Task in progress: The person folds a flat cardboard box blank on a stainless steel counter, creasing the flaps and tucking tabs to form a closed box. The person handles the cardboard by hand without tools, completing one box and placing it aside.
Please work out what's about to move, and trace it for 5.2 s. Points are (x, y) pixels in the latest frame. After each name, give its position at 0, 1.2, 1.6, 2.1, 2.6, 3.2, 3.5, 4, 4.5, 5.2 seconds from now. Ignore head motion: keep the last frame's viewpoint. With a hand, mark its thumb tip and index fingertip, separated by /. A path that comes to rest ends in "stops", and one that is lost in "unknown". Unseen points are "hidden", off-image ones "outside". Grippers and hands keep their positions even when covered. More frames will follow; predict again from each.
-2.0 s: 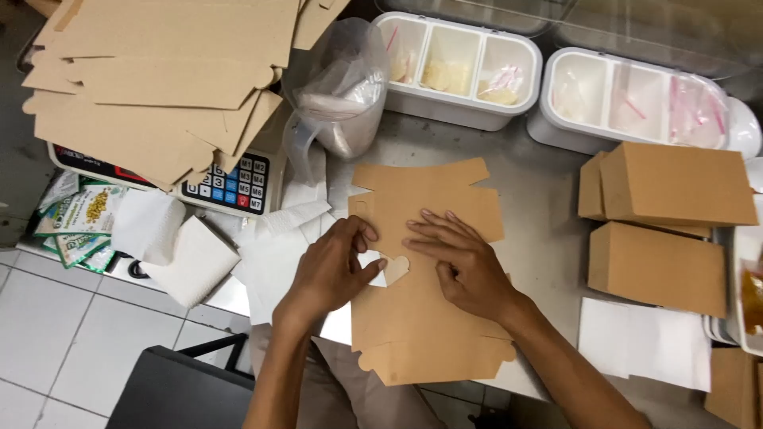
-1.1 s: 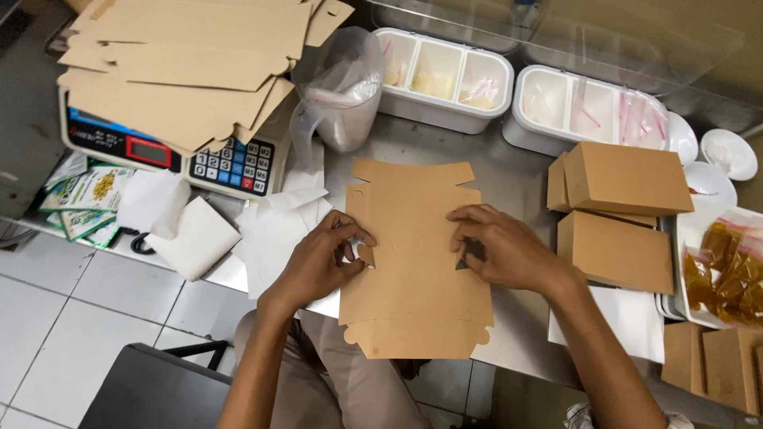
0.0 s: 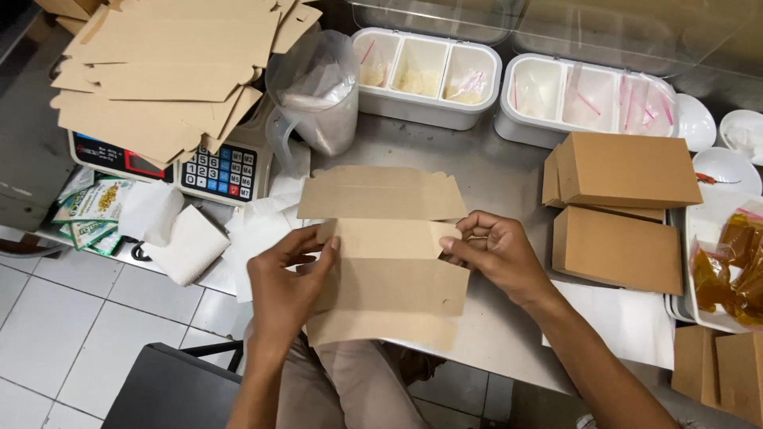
brown cardboard box blank: (386, 254) (388, 264) (384, 270) (371, 285) (370, 281) stops
left hand: (335, 244)/(324, 231) (424, 288)/(408, 241) (432, 300)/(412, 247) (400, 278)/(390, 255) (413, 274)/(410, 242) (411, 270)/(408, 238) stops
right hand: (445, 244)/(453, 238) (478, 236)/(473, 221) (469, 223)/(463, 220) (427, 246)/(414, 240) (439, 230)/(434, 200) (422, 265)/(430, 199) (422, 265)/(430, 200) (422, 265)/(430, 201) (438, 231)/(436, 199) (419, 271)/(436, 192)

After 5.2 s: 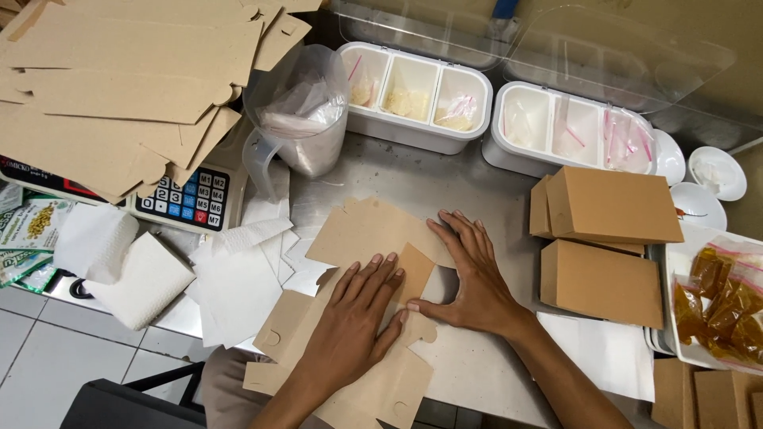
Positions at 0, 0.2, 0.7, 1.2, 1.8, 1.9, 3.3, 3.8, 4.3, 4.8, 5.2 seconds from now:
brown cardboard box blank: (360, 317) (360, 318) (361, 318) (359, 319) (360, 319) (361, 319) (365, 324) (373, 327) (407, 345) stops
left hand: (405, 312)/(404, 271) (406, 312)/(404, 270) (406, 313)/(402, 271) (406, 314)/(404, 273) (406, 313)/(404, 272) (406, 313)/(404, 272) (344, 272)/(334, 225) (393, 315)/(398, 281) (396, 318)/(406, 291) (373, 258)/(376, 234) (377, 289)/(380, 241)
right hand: (409, 306)/(427, 222) (412, 298)/(428, 223) (429, 264)/(432, 221) (426, 270)/(433, 222) (413, 308)/(422, 233) (413, 307)/(422, 234) (433, 274)/(414, 265) (424, 267)/(419, 260) (417, 285)/(402, 268) stops

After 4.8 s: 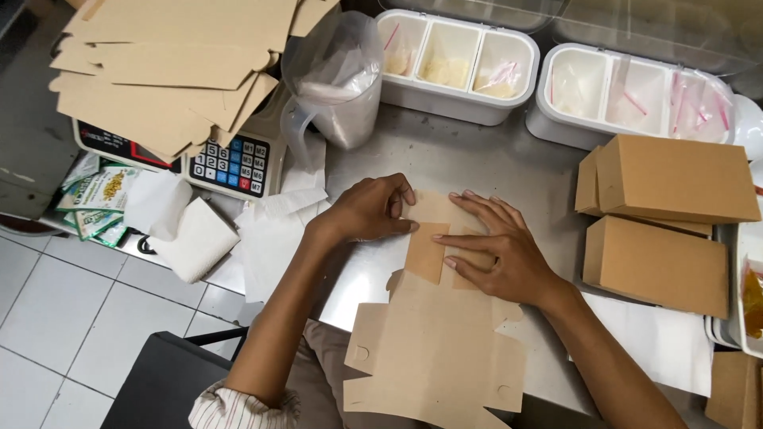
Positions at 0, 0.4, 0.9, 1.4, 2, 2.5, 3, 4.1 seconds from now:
brown cardboard box blank: (438, 316) (439, 316) (439, 316) (439, 319) (439, 320) (468, 313) (443, 297) (407, 256)
left hand: (405, 229)/(409, 205) (408, 259)/(412, 213) (404, 229)/(409, 212) (404, 274)/(410, 222) (412, 246)/(413, 217) (427, 274)/(424, 246) (407, 239)/(418, 220) (351, 302)/(379, 307)
right hand: (450, 260)/(437, 243) (450, 259)/(437, 241) (451, 259)/(437, 242) (449, 262)/(451, 199) (455, 261)/(449, 208) (511, 254)/(486, 205) (516, 232)/(503, 181) (548, 229)/(519, 214)

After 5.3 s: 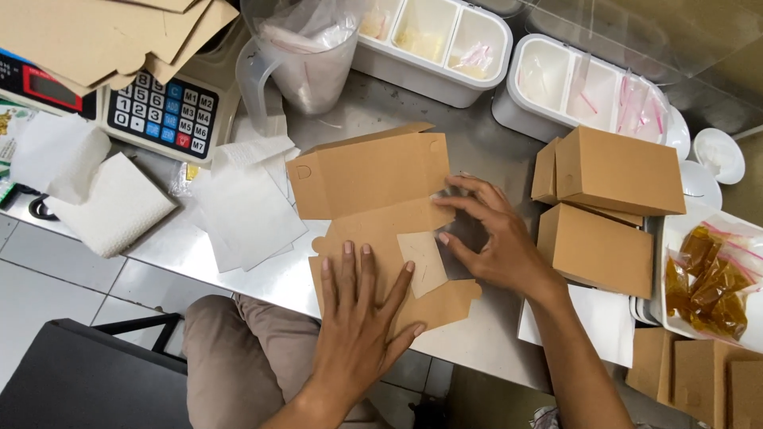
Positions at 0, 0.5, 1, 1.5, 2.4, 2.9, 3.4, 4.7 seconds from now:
left hand: (426, 325)/(412, 262) (424, 326)/(412, 263) (424, 326)/(413, 261) (424, 326)/(413, 262) (334, 319)/(314, 269) (324, 320)/(322, 271) (373, 302)/(368, 275) (370, 305)/(355, 254)
right hand: (442, 237)/(434, 204) (438, 239)/(428, 197) (440, 268)/(421, 201) (438, 277)/(420, 199) (436, 263)/(384, 226) (432, 265)/(385, 228) (432, 261)/(370, 243) (431, 251)/(390, 219)

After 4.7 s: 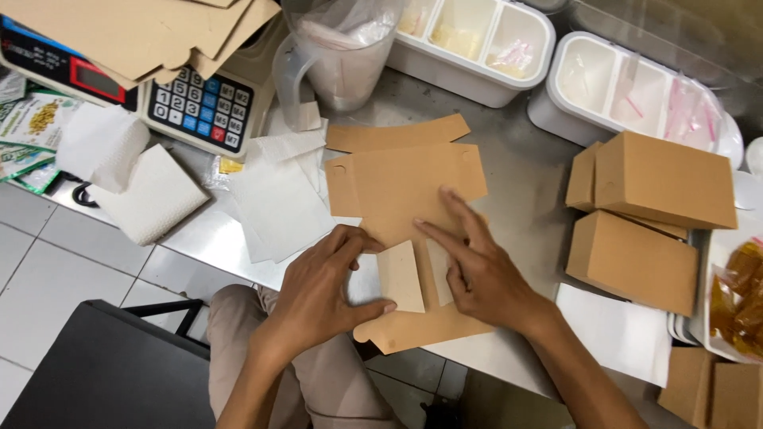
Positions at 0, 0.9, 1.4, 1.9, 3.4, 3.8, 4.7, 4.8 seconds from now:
brown cardboard box blank: (408, 232) (412, 237) (414, 237) (412, 236) (442, 226) (410, 248) (359, 231) (359, 231)
left hand: (393, 308)/(379, 256) (407, 286)/(380, 240) (372, 279)/(376, 245) (373, 319)/(383, 256) (403, 184)/(426, 164) (408, 183)/(427, 181) (440, 325)/(450, 185) (444, 333)/(469, 199)
right hand: (457, 257)/(418, 222) (468, 301)/(463, 227) (472, 303)/(457, 230) (470, 305)/(446, 242) (478, 260)/(474, 271) (514, 220)/(529, 198) (468, 219)/(456, 211) (453, 235)/(450, 213)

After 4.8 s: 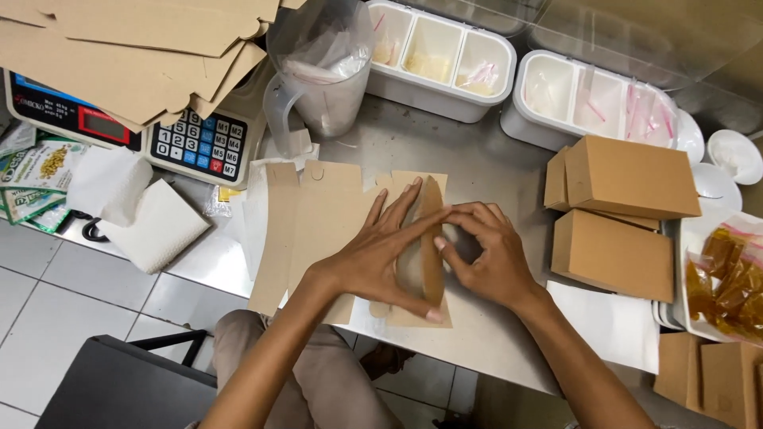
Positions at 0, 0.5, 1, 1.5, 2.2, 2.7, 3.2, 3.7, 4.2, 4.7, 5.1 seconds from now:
brown cardboard box blank: (353, 243) (346, 243) (345, 243) (348, 243) (346, 242) (352, 239) (349, 243) (352, 240) (354, 241) (369, 247) (369, 248)
left hand: (437, 331)/(451, 206) (423, 281)/(431, 225) (418, 254)/(433, 222) (425, 256)/(434, 224) (423, 257)/(435, 222) (426, 255)/(438, 220) (425, 256)/(435, 217) (426, 256)/(437, 213) (435, 281)/(429, 202) (440, 295)/(437, 217) (442, 294)/(437, 196)
right hand: (441, 241)/(437, 221) (453, 220)/(451, 197) (437, 252)/(447, 190) (425, 303)/(432, 203) (423, 305)/(436, 192) (464, 217)/(449, 192) (437, 259)/(440, 187) (423, 301)/(427, 203) (459, 218)/(457, 195) (467, 236)/(469, 191) (467, 223)/(456, 199)

